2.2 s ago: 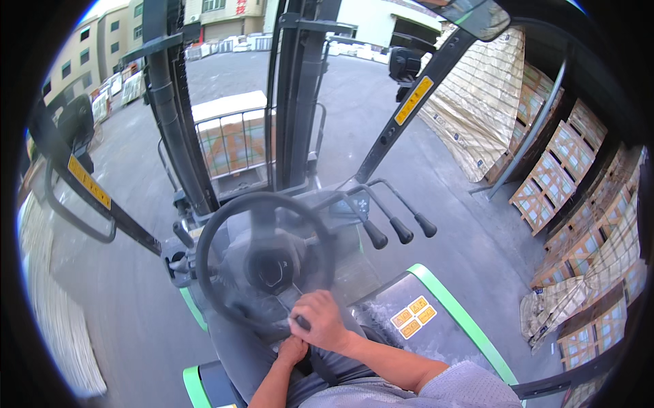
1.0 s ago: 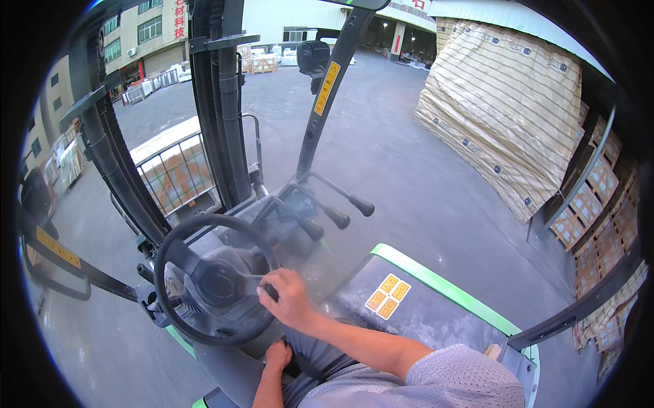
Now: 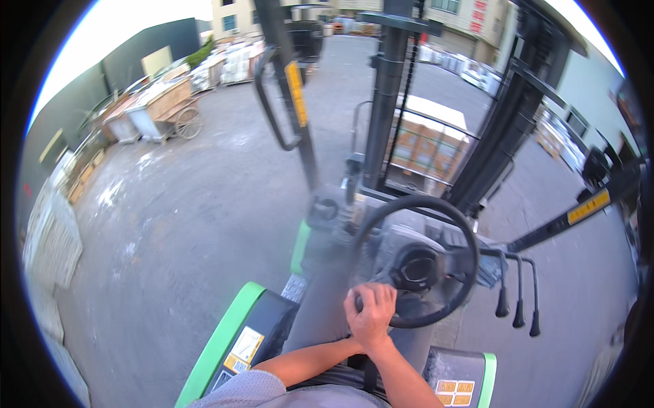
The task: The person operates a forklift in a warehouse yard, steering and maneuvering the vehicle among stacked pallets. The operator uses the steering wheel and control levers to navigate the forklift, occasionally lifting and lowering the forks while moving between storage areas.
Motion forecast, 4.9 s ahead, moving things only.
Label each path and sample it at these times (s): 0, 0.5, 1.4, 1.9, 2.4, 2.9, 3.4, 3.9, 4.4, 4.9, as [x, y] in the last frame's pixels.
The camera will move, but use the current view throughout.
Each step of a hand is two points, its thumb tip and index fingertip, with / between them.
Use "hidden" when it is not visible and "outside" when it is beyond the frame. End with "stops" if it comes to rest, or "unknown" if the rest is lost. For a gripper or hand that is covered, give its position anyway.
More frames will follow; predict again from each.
black steering wheel with knob: [416, 264] [428, 245] [446, 240] [450, 237] [433, 234] [420, 238] [420, 238] [418, 230] [418, 237] [422, 238]
left hand: [380, 340]/[377, 340] [379, 326]/[377, 326] [412, 314]/[412, 310] [411, 318]/[408, 314] [390, 314]/[383, 314] [380, 316]/[376, 315] [389, 297]/[389, 296] [368, 184]/[371, 189] [377, 190]/[370, 201] [380, 191]/[373, 201]
right hand: [351, 288]/[356, 285] [378, 205]/[383, 202] [430, 196]/[439, 199] [481, 181]/[488, 183] [477, 182]/[482, 184] [470, 230]/[474, 229] [472, 216]/[475, 215] [386, 177]/[391, 174] [405, 275]/[411, 271] [421, 276]/[427, 273]

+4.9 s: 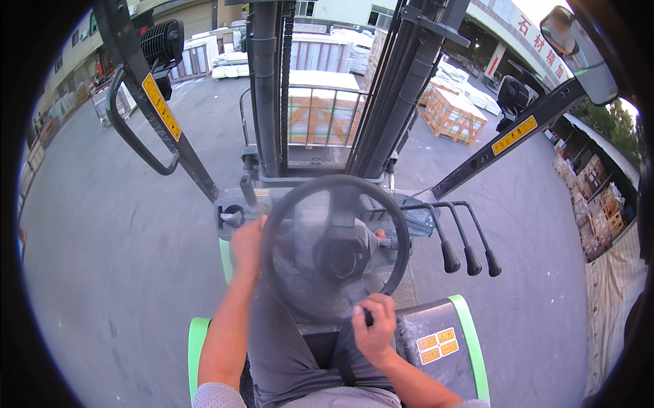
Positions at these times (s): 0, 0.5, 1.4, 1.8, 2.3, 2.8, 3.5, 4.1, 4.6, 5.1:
black-handled lift lever: [450, 256] [450, 256] [450, 256] [450, 256] [450, 256] [463, 236] [453, 244] [452, 251] stops
black-handled tilt lever: [472, 260] [472, 260] [472, 260] [472, 260] [472, 260] [472, 260] [472, 260] [476, 211] [477, 202] [479, 214]
left hand: [266, 218]/[264, 229] [275, 224]/[268, 229] [277, 221]/[274, 223] [261, 231]/[261, 236] [258, 235]/[257, 249] [266, 229]/[267, 244] [267, 229]/[268, 232] [273, 229]/[271, 232] [262, 235]/[262, 238] [260, 245]/[262, 256]
right hand: [355, 308]/[362, 304] [339, 315]/[345, 313] [348, 309]/[354, 306] [343, 306]/[350, 301] [445, 276]/[450, 269] [459, 229]/[461, 225] [453, 243]/[460, 235] [480, 213]/[489, 211] [476, 198]/[483, 199] [476, 214]/[483, 216]

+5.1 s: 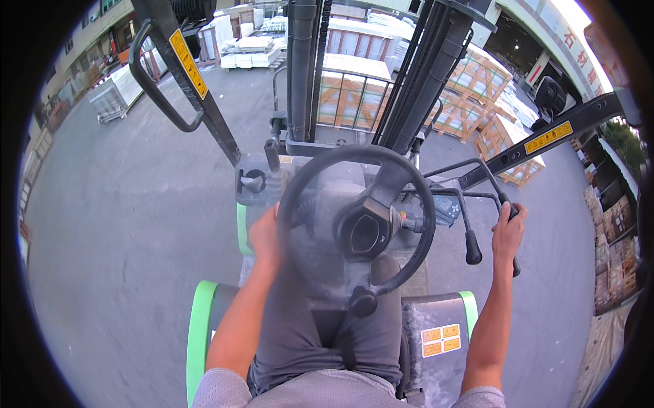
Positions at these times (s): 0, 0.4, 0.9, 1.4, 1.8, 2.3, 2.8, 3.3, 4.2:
black steering wheel with knob: [359, 225] [359, 225] [364, 218] [365, 214] [382, 219] [346, 195] [311, 179] [324, 172] [381, 139]
black-handled tilt lever: [509, 207] [479, 252] stops
left hand: [281, 206]/[280, 219] [293, 205]/[290, 208] [289, 205]/[288, 208] [296, 200]/[294, 206] [312, 193]/[308, 209] [289, 183]/[286, 192] [254, 178]/[253, 179] [266, 152]/[267, 155] [325, 123]/[322, 131]
right hand: [507, 206]/[513, 209] [465, 274]/[483, 262] [358, 283]/[370, 274] [361, 273]/[374, 264] [372, 268]/[387, 259] [296, 209]/[304, 197] [321, 111]/[323, 105] [351, 178]/[351, 168] [386, 79]/[390, 80]

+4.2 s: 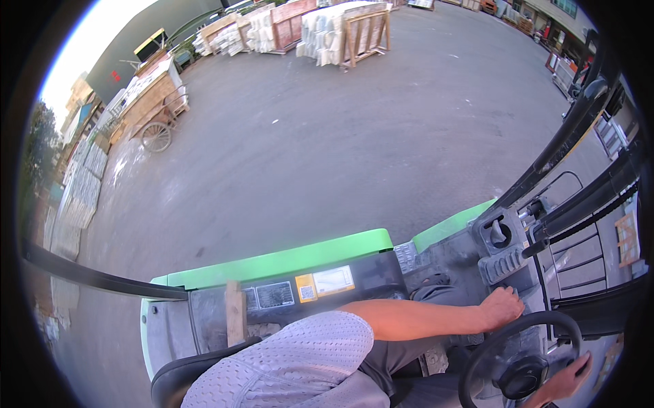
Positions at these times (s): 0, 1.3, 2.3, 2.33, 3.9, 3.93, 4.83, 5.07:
black steering wheel with knob: [521, 371] outside outside outside outside outside outside [455, 405]
left hand: [521, 307]/[511, 307] [419, 363]/[410, 360] [389, 362]/[378, 356] [391, 363]/[379, 357] [477, 341]/[463, 342] [478, 343]/[464, 343] [464, 345]/[450, 345] [454, 343]/[440, 342]
right hand: [585, 355]/[587, 355] [342, 398]/[347, 397] outside outside [424, 398]/[429, 397] [425, 400]/[429, 398] outside outside

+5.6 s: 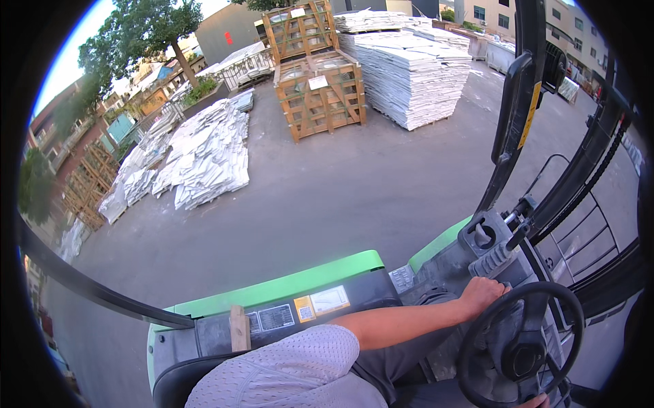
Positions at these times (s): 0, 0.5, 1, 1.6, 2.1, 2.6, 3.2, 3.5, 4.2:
black steering wheel with knob: [521, 351] [510, 303] [487, 343] [488, 353] [477, 361] [450, 378] [375, 335] [408, 389] outside
left hand: [507, 290]/[497, 293] [451, 218]/[445, 213] [448, 261]/[439, 260] [458, 259]/[453, 256] [447, 247]/[446, 241] [435, 265]/[430, 261] [362, 264]/[357, 265] [374, 318]/[367, 315] [305, 359]/[301, 354]
right hand: [549, 390]/[548, 394] [528, 326]/[531, 334] [507, 379]/[509, 384] [501, 385]/[502, 392] [493, 390]/[492, 395] outside [358, 397]/[360, 403] outside outside

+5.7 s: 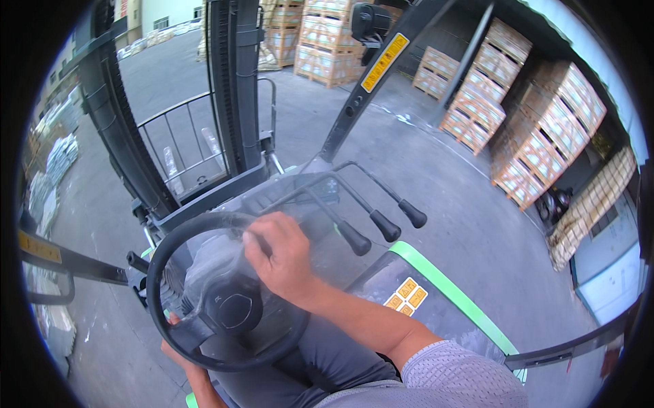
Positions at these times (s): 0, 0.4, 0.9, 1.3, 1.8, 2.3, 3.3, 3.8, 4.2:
black steering wheel with knob: [230, 295] [514, 400] outside hidden hidden outside [272, 394] [295, 376] outside
left hand: [173, 314]/[182, 326] outside outside outside outside outside [281, 379]/[274, 375] [319, 388]/[312, 380] [318, 401]/[308, 393]
right hand: [250, 235]/[256, 231] [533, 364]/[540, 359] unknown

